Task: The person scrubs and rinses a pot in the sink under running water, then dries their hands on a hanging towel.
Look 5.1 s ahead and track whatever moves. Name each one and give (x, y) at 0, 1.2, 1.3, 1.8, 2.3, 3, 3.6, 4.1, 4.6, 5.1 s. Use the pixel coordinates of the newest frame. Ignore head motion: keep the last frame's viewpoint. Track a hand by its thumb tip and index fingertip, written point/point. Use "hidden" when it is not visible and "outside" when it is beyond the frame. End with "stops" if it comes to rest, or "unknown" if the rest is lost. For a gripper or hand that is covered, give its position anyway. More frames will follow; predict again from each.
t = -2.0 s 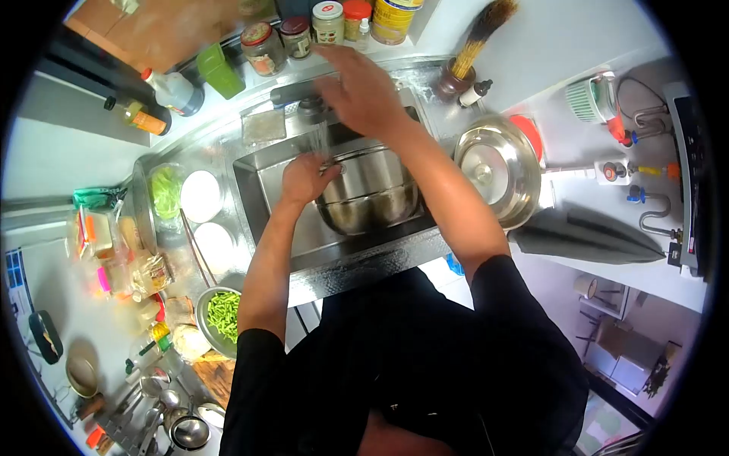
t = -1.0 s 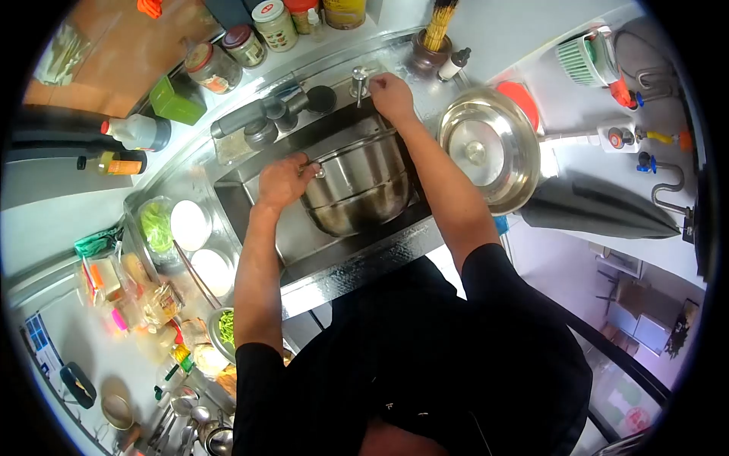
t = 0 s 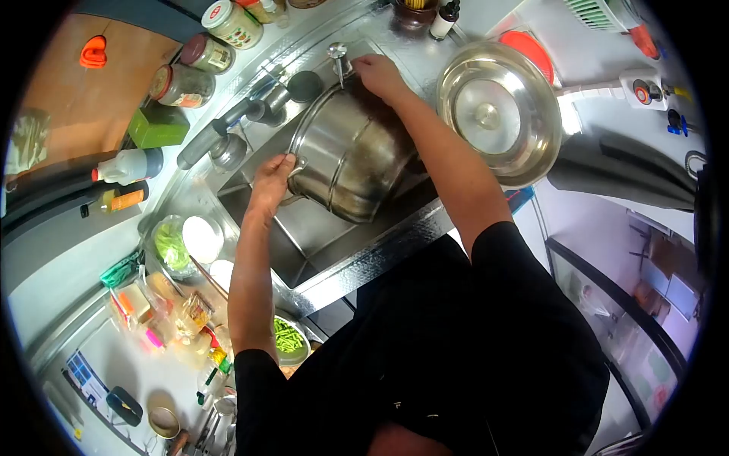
large stainless steel pot: (351, 150) (342, 149) (346, 150) (347, 172) (347, 192) (330, 197) (332, 190) (333, 178) (328, 184) (327, 182)
dark steel wool scrubber: hidden hidden hidden hidden hidden (419, 158) (388, 135) (310, 208) (331, 216) (319, 219)
left hand: (294, 154)/(299, 163) (276, 155)/(282, 157) (276, 157)/(281, 157) (286, 176)/(291, 182) (289, 208)/(291, 212) (288, 199)/(288, 207) (286, 209)/(287, 217) (286, 202)/(290, 212) (282, 209)/(289, 216) (275, 212)/(285, 217)
right hand: (355, 62)/(352, 65) (327, 47)/(335, 51) (324, 44)/(334, 49) (346, 92)/(373, 88) (339, 147)/(380, 121) (347, 194)/(342, 180) (380, 138)/(386, 121) (304, 230)/(293, 199) (325, 223)/(312, 198) (319, 233)/(296, 216)

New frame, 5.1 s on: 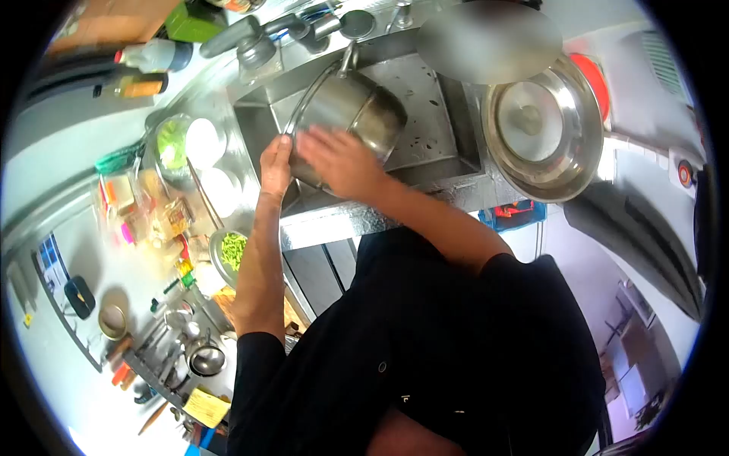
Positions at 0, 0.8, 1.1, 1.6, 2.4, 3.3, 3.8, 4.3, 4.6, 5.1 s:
large stainless steel pot: (347, 122) (324, 147) (316, 158) (321, 156) (344, 131) (343, 126) (339, 131) (326, 151) (312, 163) (312, 169)
dark steel wool scrubber: (326, 150) (318, 180) (347, 129) (366, 114) (371, 106) (348, 77) (336, 90) (323, 64) (326, 72) (319, 76)
left hand: (285, 134)/(293, 143) (284, 135)/(300, 136) (283, 130)/(304, 132) (289, 132)/(304, 135) (285, 139)/(288, 157) (280, 147)/(284, 166) (284, 146)/(289, 164) (290, 144)/(299, 150) stops
right hand: (321, 168)/(304, 143) (326, 177)/(312, 156) (347, 143)/(345, 115) (360, 118)/(371, 91) (350, 113)/(367, 90) (349, 83)/(341, 69) (334, 102)/(330, 88) (320, 68)/(325, 68) (315, 75)/(319, 64) (308, 72)/(315, 63)

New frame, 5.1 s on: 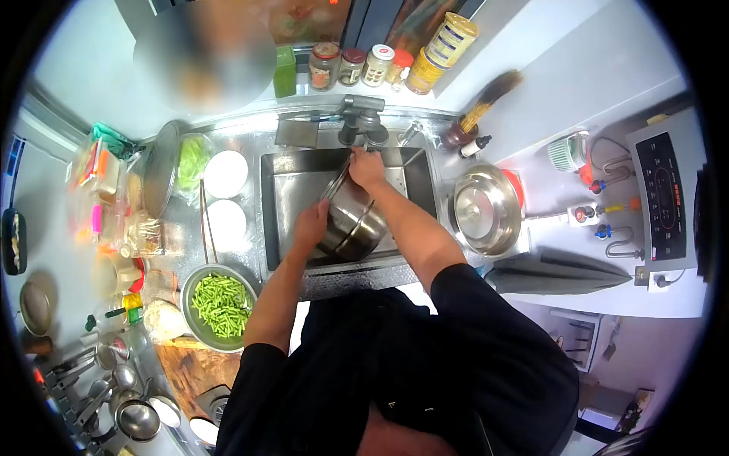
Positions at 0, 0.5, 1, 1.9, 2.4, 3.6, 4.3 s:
large stainless steel pot: (353, 217) (360, 215) (366, 202) (359, 200) (355, 207) (474, 271) (474, 271)
dark steel wool scrubber: (359, 158) (357, 167) (379, 187) (375, 176) (399, 188) hidden hidden
gray-green hand towel: (552, 275) (552, 275) (552, 275) (552, 275) (552, 275) (559, 268) (581, 322)
left hand: (325, 200)/(324, 208) (323, 201)/(321, 211) (320, 204)/(317, 221) (306, 213)/(305, 233) (306, 211)/(301, 220) (489, 304)/(489, 296) (556, 320)/(558, 322)
right hand: (351, 153)/(353, 149) (350, 167)/(350, 160) (371, 193)/(374, 178) (368, 173)/(367, 164) (398, 185)/(399, 181) (514, 290)/(513, 291) (580, 318)/(579, 312)

